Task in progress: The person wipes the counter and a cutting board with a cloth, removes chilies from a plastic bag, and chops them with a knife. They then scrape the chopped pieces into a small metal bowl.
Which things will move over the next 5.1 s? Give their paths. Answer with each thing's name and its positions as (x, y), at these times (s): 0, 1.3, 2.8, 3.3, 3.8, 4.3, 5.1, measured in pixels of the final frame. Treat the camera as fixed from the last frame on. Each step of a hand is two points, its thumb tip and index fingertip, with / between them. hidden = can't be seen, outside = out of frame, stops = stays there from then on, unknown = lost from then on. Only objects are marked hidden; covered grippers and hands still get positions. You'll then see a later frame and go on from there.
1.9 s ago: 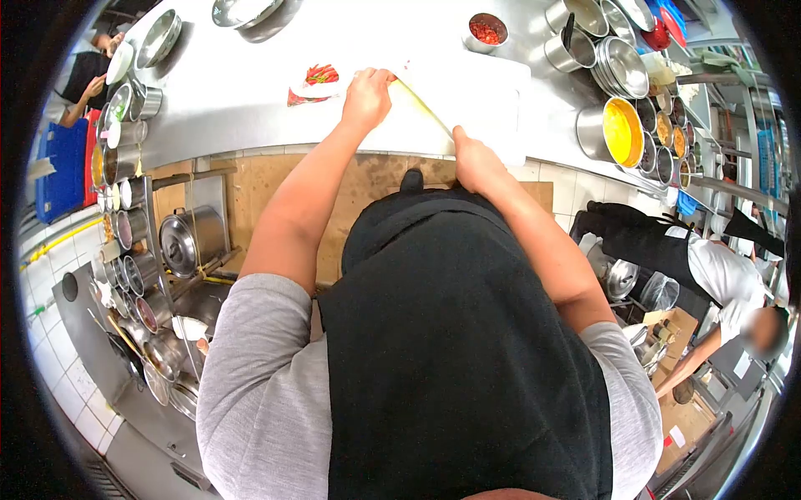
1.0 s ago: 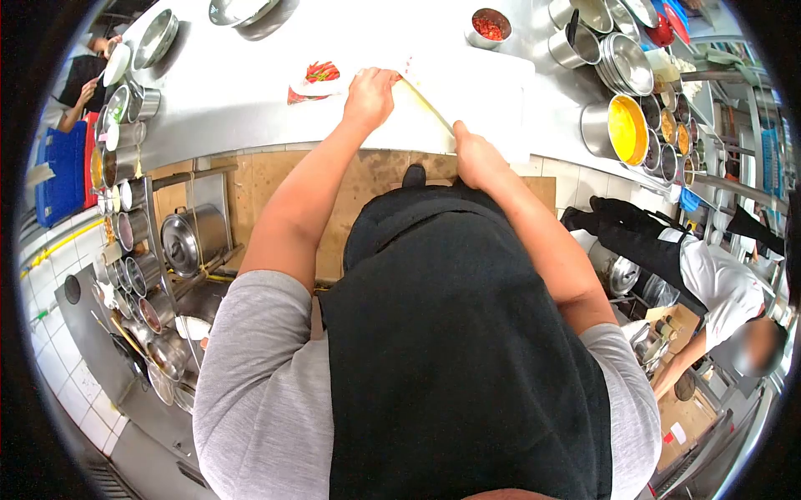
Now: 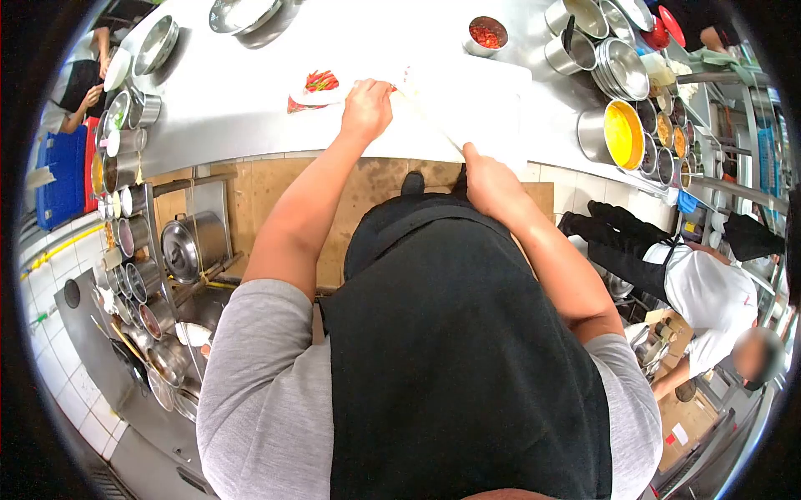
red chili pepper: (393, 89) (389, 90) (389, 91) (390, 87) (393, 91) (383, 104) hidden
left hand: (385, 91)/(390, 89) (382, 98)/(382, 96) (383, 102)/(384, 98) (385, 92)/(385, 91) (385, 94)/(388, 91) (374, 105)/(378, 102) (303, 81)/(303, 78)
right hand: (477, 173)/(472, 158) (466, 166)/(462, 143) (464, 170)/(463, 166) (458, 174)/(461, 166) (473, 183)/(468, 167) (464, 163)/(462, 153) (460, 162)/(465, 152)

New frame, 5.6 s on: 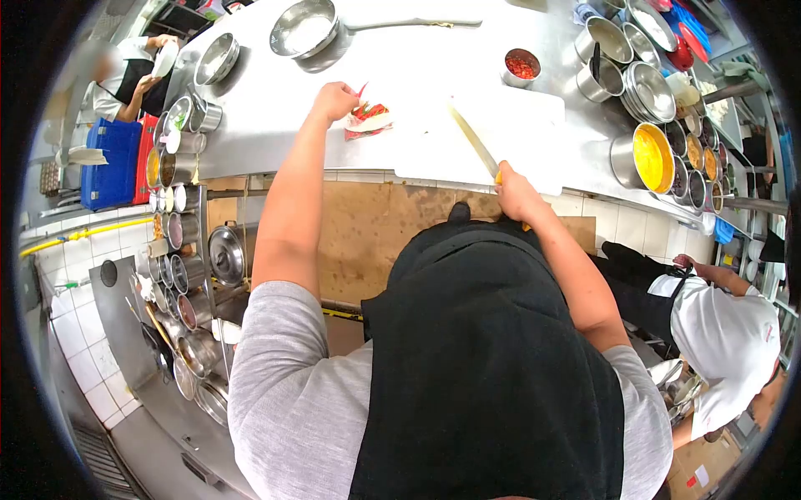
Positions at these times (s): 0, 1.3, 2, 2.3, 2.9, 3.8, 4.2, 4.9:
red chili pepper: (360, 91) (447, 114) (442, 116) (441, 118) (435, 123) stops
left hand: (358, 101)/(352, 101) (434, 119)/(440, 118) (435, 120)/(436, 119) (435, 121)/(436, 120) (429, 128)/(432, 122) stops
right hand: (499, 186)/(503, 177) (520, 194)/(515, 178) (509, 181)/(506, 170) (504, 181)/(501, 170) (504, 183)/(500, 171) (511, 188)/(506, 173) (508, 186)/(503, 173) (501, 181)/(498, 171)

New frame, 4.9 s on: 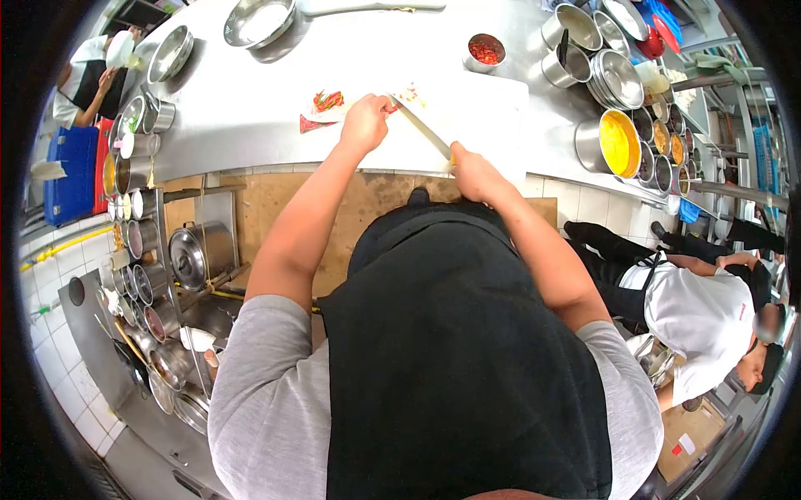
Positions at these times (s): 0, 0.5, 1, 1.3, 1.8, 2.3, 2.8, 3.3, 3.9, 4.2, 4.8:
left hand: (386, 110)/(388, 109) (390, 107)/(392, 107) (389, 109)/(390, 108) (390, 108)/(389, 108) (388, 113)/(390, 112) (388, 112)/(393, 110) (385, 114)/(390, 110) (385, 115)/(389, 111) (386, 116)/(388, 113) (385, 116)/(388, 112) (348, 115)/(351, 111)
right hand: (464, 169)/(460, 158) (476, 177)/(472, 166) (470, 174)/(465, 162) (477, 179)/(472, 165) (469, 170)/(463, 158) (461, 171)/(455, 156) (474, 183)/(469, 169) (476, 185)/(470, 168) (474, 183)/(466, 165) (472, 183)/(463, 167) (466, 169)/(467, 155)

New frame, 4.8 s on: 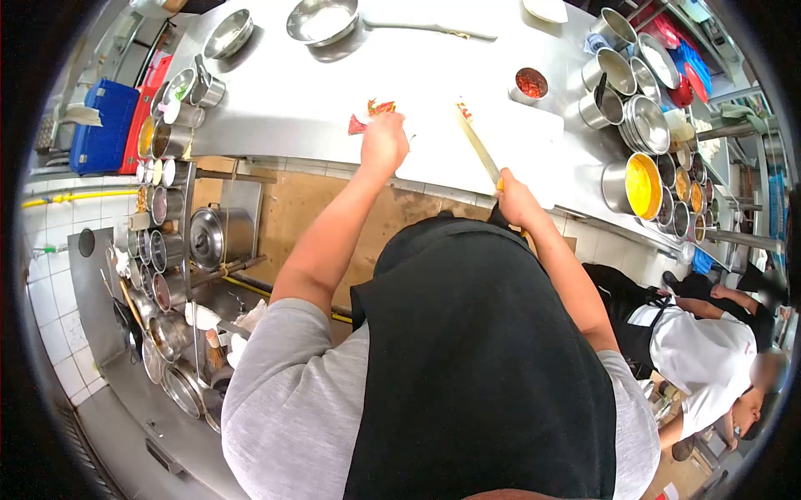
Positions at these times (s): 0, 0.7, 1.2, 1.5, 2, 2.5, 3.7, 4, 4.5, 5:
red chili pepper: hidden hidden (374, 77) (420, 98) (445, 126) (450, 123) (445, 122) stops
left hand: (399, 125)/(402, 121) (385, 104)/(380, 99) (373, 75)/(372, 74) (415, 99)/(414, 96) (433, 127)/(436, 129) stops

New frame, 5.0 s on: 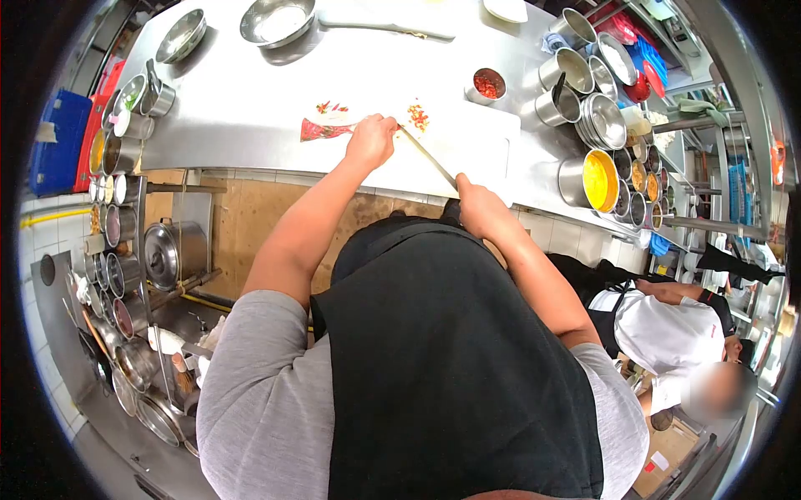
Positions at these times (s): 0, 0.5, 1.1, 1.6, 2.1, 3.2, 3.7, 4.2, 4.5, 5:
red chili pepper: hidden hidden hidden hidden hidden hidden hidden hidden (312, 82) (402, 128)
left hand: (389, 130)/(392, 131) (387, 131)/(391, 131) (386, 131)/(390, 131) (384, 132)/(388, 131) (385, 131)/(387, 130) (380, 132)/(383, 133) (333, 100)/(334, 97) (336, 103)/(330, 102) (320, 85)/(315, 85) (393, 129)/(394, 128)
right hand: (471, 204)/(464, 188) (458, 201)/(452, 188) (468, 199)/(463, 187) (463, 197)/(457, 180) (461, 191)/(455, 176) (453, 191)/(447, 177) (457, 206)/(455, 193) (457, 200)/(462, 185) stops

